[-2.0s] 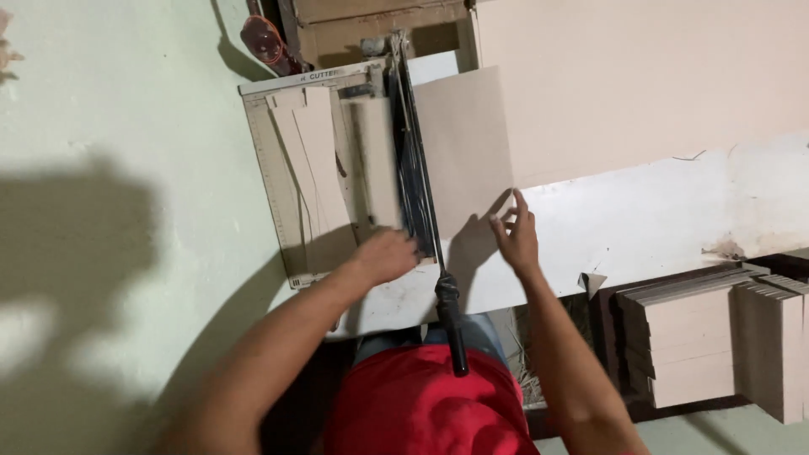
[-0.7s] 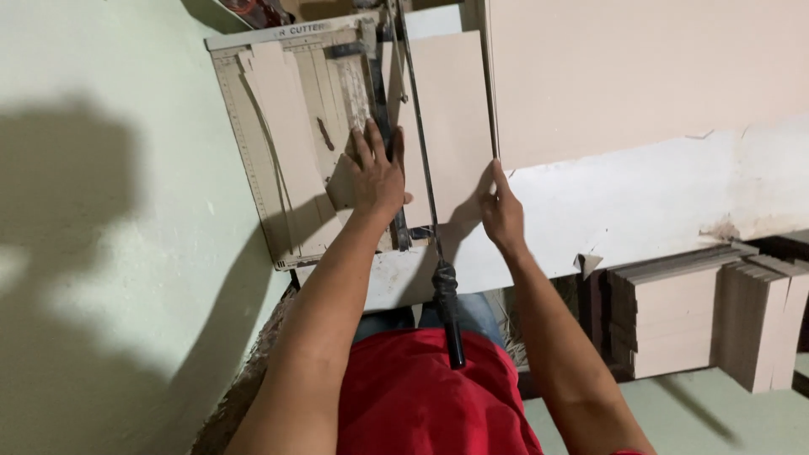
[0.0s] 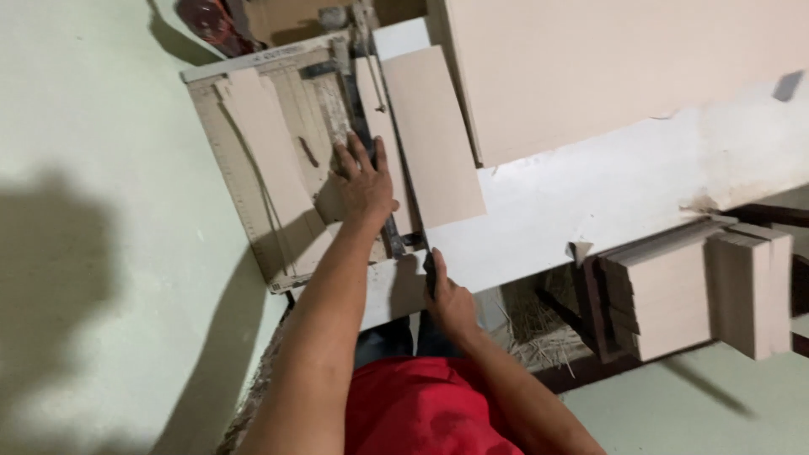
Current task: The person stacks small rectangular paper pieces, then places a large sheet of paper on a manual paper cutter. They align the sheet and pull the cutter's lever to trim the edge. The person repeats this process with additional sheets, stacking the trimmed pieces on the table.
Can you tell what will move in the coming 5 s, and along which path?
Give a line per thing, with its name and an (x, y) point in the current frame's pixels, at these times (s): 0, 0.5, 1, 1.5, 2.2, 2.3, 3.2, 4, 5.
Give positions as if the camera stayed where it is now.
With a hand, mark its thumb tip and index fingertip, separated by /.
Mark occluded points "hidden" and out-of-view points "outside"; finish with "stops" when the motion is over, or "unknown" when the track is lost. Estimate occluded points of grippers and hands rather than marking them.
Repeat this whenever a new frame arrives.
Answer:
small beige paper sheet: (436, 136) (436, 136) (436, 135) (417, 156) (415, 148) (419, 146) (434, 146) (430, 132) (392, 149)
beige paper strip: (384, 139) (389, 145) (341, 184) (320, 222) hidden hidden hidden hidden hidden
beige paper strip: hidden hidden hidden hidden hidden hidden (397, 172) (329, 198) hidden
left hand: (396, 209)/(380, 146) (405, 205)/(397, 147) (393, 252)/(393, 256) (346, 225)/(346, 212) (394, 208)/(377, 149) (395, 210)/(379, 145) (404, 225)/(399, 246) (350, 226)/(355, 214) (380, 205)/(378, 174)
right hand: (431, 295)/(439, 254) (436, 299)/(450, 251) (469, 185)/(472, 184) (450, 205)/(454, 187) (408, 317)/(439, 255) (422, 304)/(437, 257) (449, 211)/(462, 210) (419, 207)/(459, 162) (415, 186)/(427, 154)

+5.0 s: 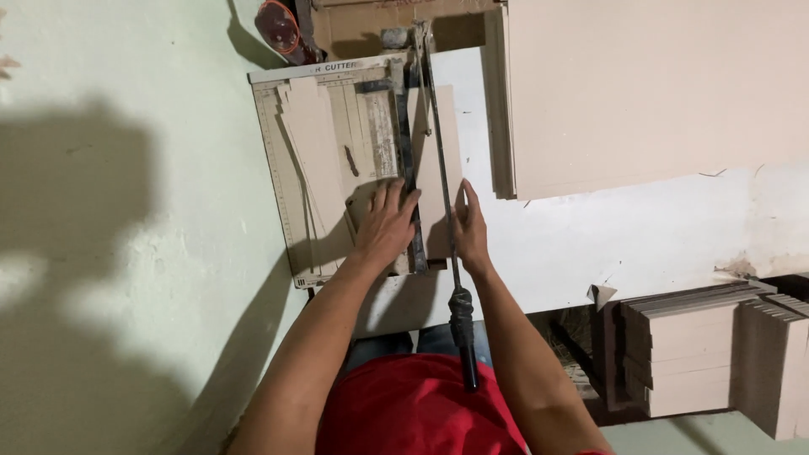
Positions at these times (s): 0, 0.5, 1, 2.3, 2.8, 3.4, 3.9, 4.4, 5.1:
paper cutter lever with black handle: (450, 227) (450, 227) (445, 216) (452, 226) (452, 226) (449, 221) (455, 234) (456, 244) (456, 232)
small beige paper sheet: (434, 171) (438, 161) (450, 159) (434, 183) (426, 156) (429, 163) (433, 162) (425, 172) (357, 220)
left hand: (413, 221)/(416, 191) (424, 224)/(415, 175) (426, 227)/(419, 165) (377, 220)/(385, 204) (432, 225)/(425, 168) (425, 227)/(419, 168) (435, 224)/(416, 170) (423, 261)/(419, 256) (360, 229)/(365, 236)
right hand: (450, 207)/(466, 178) (465, 219)/(473, 194) (444, 306)/(459, 272) (457, 229)/(460, 209) (448, 204)/(441, 199) (438, 328)/(469, 286) (443, 342)/(476, 288) (457, 358)/(471, 295) (459, 354)/(473, 290)

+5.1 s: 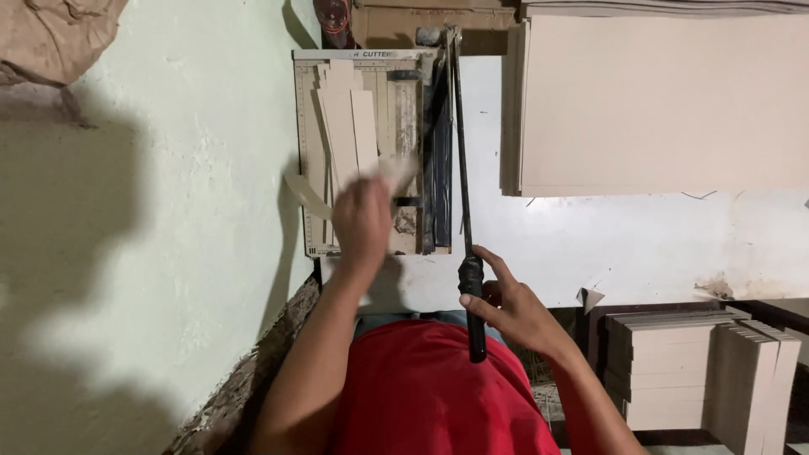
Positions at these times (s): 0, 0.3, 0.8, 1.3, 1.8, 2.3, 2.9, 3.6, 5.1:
small beige paper sheet: (386, 174) (348, 74) (346, 115) hidden hidden hidden hidden hidden hidden
large beige paper sheet: (664, 104) (664, 104) (664, 104) (664, 104) (664, 104) (664, 104) (664, 104) (725, 100) (631, 173)
bunch of beige paper strips: (341, 133) (341, 133) (351, 140) (347, 136) (353, 138) (373, 129) (345, 134) stops
beige paper strip: (365, 139) (365, 139) (365, 139) (365, 139) (389, 141) hidden hidden hidden hidden
left hand: (388, 181)/(390, 191) (339, 68)/(330, 55) (381, 153)/(335, 122) (379, 151)/(347, 131) (392, 158)/(361, 136) (376, 128)/(370, 134) (371, 162)/(325, 140) (544, 139)/(513, 114) (401, 219)/(397, 212)
right hand: (464, 304)/(479, 255) (494, 291)/(504, 247) (511, 293)/(530, 272) (506, 348)/(523, 332) (533, 318)/(544, 303) (534, 320)/(544, 309) (581, 187)/(579, 188) (580, 158)/(584, 155) (520, 257)/(526, 268)

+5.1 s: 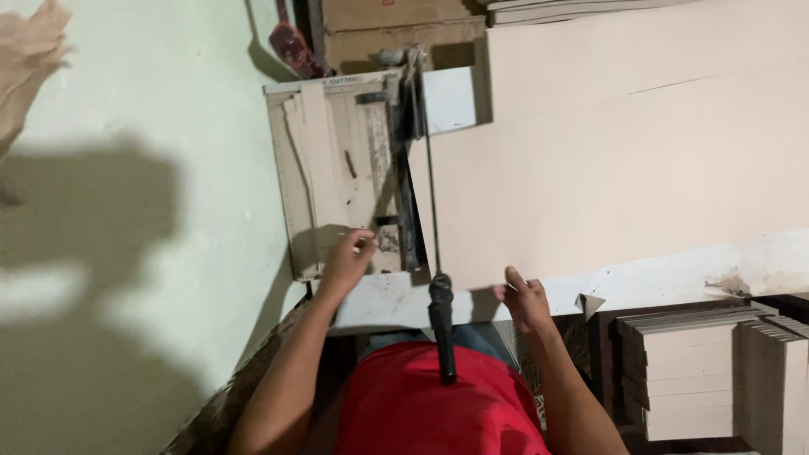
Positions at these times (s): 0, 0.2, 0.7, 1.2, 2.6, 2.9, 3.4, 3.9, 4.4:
paper cutter lever with black handle: (435, 234) (435, 234) (435, 234) (430, 222) (436, 234) (436, 234) (436, 234) (430, 214) (433, 216)
large beige paper sheet: (619, 174) (603, 165) (586, 152) (591, 153) (611, 152) (600, 170) (593, 158) (598, 151) (615, 151)
beige paper strip: hidden hidden hidden hidden (379, 176) (343, 220) hidden hidden hidden
left hand: (377, 243)/(374, 235) (390, 242)/(390, 230) (419, 212)/(409, 160) (411, 217)/(410, 160) (389, 257)/(385, 263) (338, 246)/(345, 247) (418, 217)/(410, 158) stops
right hand: (508, 270)/(517, 280) (492, 250)/(496, 259) (483, 227)/(477, 241) (420, 310)/(451, 262) (528, 223)/(529, 233) (507, 250)/(508, 258) (494, 230)/(490, 242) (424, 310)/(443, 271) (429, 306)/(446, 270)

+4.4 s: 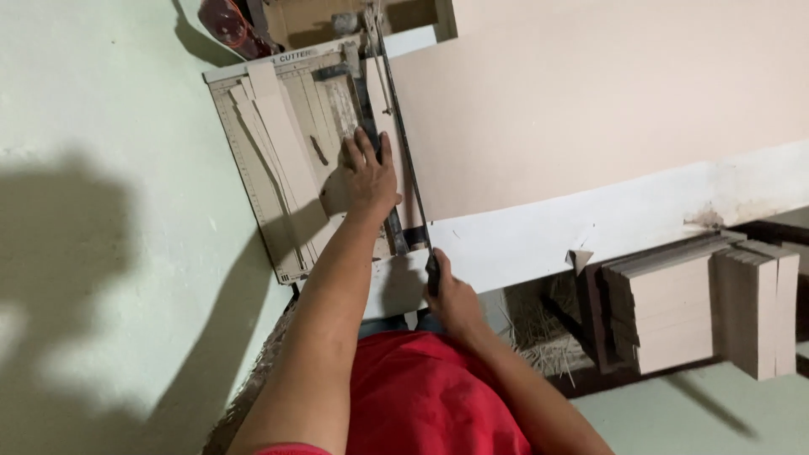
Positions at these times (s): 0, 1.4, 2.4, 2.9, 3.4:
paper cutter lever with black handle: (418, 196) (423, 210) (419, 202) (417, 193) (421, 212)
large beige paper sheet: (600, 104) (611, 108) (574, 112) (594, 117) (597, 106)
beige paper strip: (391, 139) (293, 167) hidden hidden hidden
beige paper strip: hidden hidden hidden (396, 142) (362, 156)
left hand: (397, 198)/(383, 137) (319, 193)/(274, 159) (399, 201)/(386, 143) (400, 200)/(385, 140) (396, 232)/(390, 236)
right hand: (427, 290)/(439, 250) (543, 199)/(547, 212) (419, 293)/(436, 253) (429, 283)/(437, 249) (516, 207)/(534, 210)

